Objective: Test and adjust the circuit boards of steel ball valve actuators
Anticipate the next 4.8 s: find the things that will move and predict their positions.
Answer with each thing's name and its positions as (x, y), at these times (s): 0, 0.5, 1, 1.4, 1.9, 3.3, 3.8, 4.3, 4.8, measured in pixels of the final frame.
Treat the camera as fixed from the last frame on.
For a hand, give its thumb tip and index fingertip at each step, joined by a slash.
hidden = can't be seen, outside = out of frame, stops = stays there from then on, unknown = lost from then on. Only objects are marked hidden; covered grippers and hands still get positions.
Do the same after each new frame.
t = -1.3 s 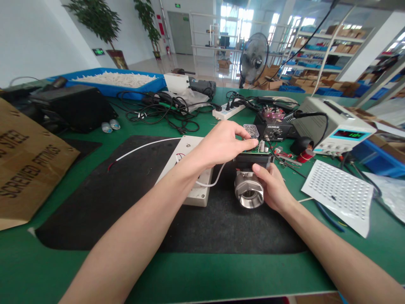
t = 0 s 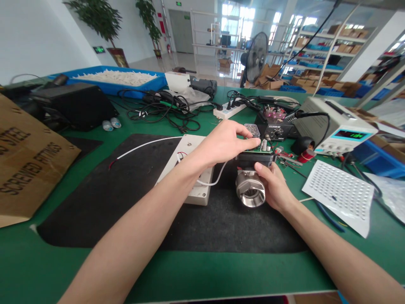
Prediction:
steel ball valve actuator with green circuit board: (252, 171) (253, 171) (252, 172) (252, 172) (252, 171) (253, 172) (247, 181) (264, 208) (264, 207)
left hand: (260, 141)/(256, 144) (260, 141)/(255, 143) (260, 140)/(255, 145) (260, 141)/(255, 145) (260, 141)/(255, 143) (237, 106)/(235, 104) (198, 124)/(198, 123) (188, 143)/(192, 143) (202, 142)/(202, 137)
right hand: (255, 162)/(254, 150) (255, 162)/(252, 152) (254, 162)/(253, 150) (254, 163)/(253, 149) (255, 162)/(251, 153) (254, 170)/(263, 154) (237, 191)/(266, 166) (246, 230)/(292, 211) (250, 229)/(290, 209)

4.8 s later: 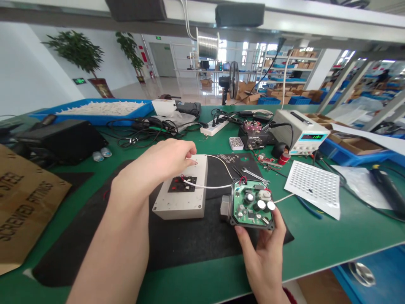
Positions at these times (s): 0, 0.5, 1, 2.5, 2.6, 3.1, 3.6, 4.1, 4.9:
thin metal screwdriver: hidden hidden hidden (296, 223) (291, 226) (282, 221) (275, 217) stops
left hand: (192, 160)/(192, 157) (184, 162)/(183, 164) (233, 243)/(251, 166) (239, 227)/(251, 169) stops
right hand: (241, 227)/(271, 205) (242, 227)/(270, 204) (241, 224)/(269, 199) (308, 244)/(304, 243) (303, 245)/(302, 242) (296, 240)/(301, 240) (289, 241)/(296, 242) (287, 240)/(294, 242) (286, 240)/(293, 240)

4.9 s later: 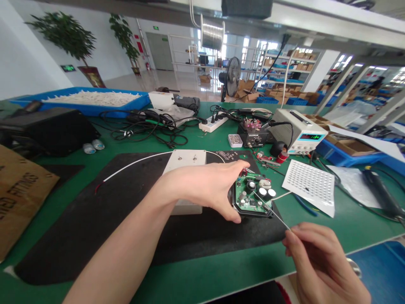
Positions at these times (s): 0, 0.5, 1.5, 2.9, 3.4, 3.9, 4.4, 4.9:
right hand: (286, 236)/(294, 236) (287, 238)/(293, 238) (288, 236)/(293, 234) (289, 235)/(293, 232) (296, 228)/(289, 233) (289, 239)/(291, 231) (292, 233)/(293, 232) (292, 238)/(291, 233)

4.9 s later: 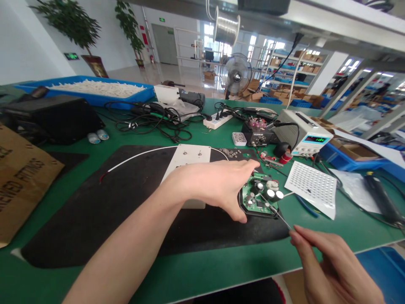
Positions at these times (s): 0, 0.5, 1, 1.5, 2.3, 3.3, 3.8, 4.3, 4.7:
steel ball valve actuator with green circuit board: (260, 197) (260, 197) (260, 196) (263, 200) (263, 200) (252, 191) (253, 197) (254, 197) (255, 184)
left hand: (245, 222)/(265, 172) (246, 224)/(265, 171) (246, 224)/(264, 169) (251, 232)/(264, 171) (257, 236)/(265, 164) (265, 229)/(251, 162) (225, 155)/(226, 145) (181, 154)/(184, 154) (182, 154)/(184, 153)
right hand: (298, 235)/(298, 231) (293, 240)/(293, 232) (301, 248)/(295, 236) (298, 234)/(304, 258) (301, 234)/(316, 262) (279, 203)/(282, 200) (244, 201)/(271, 175) (246, 204)/(274, 177) (258, 172)/(262, 164)

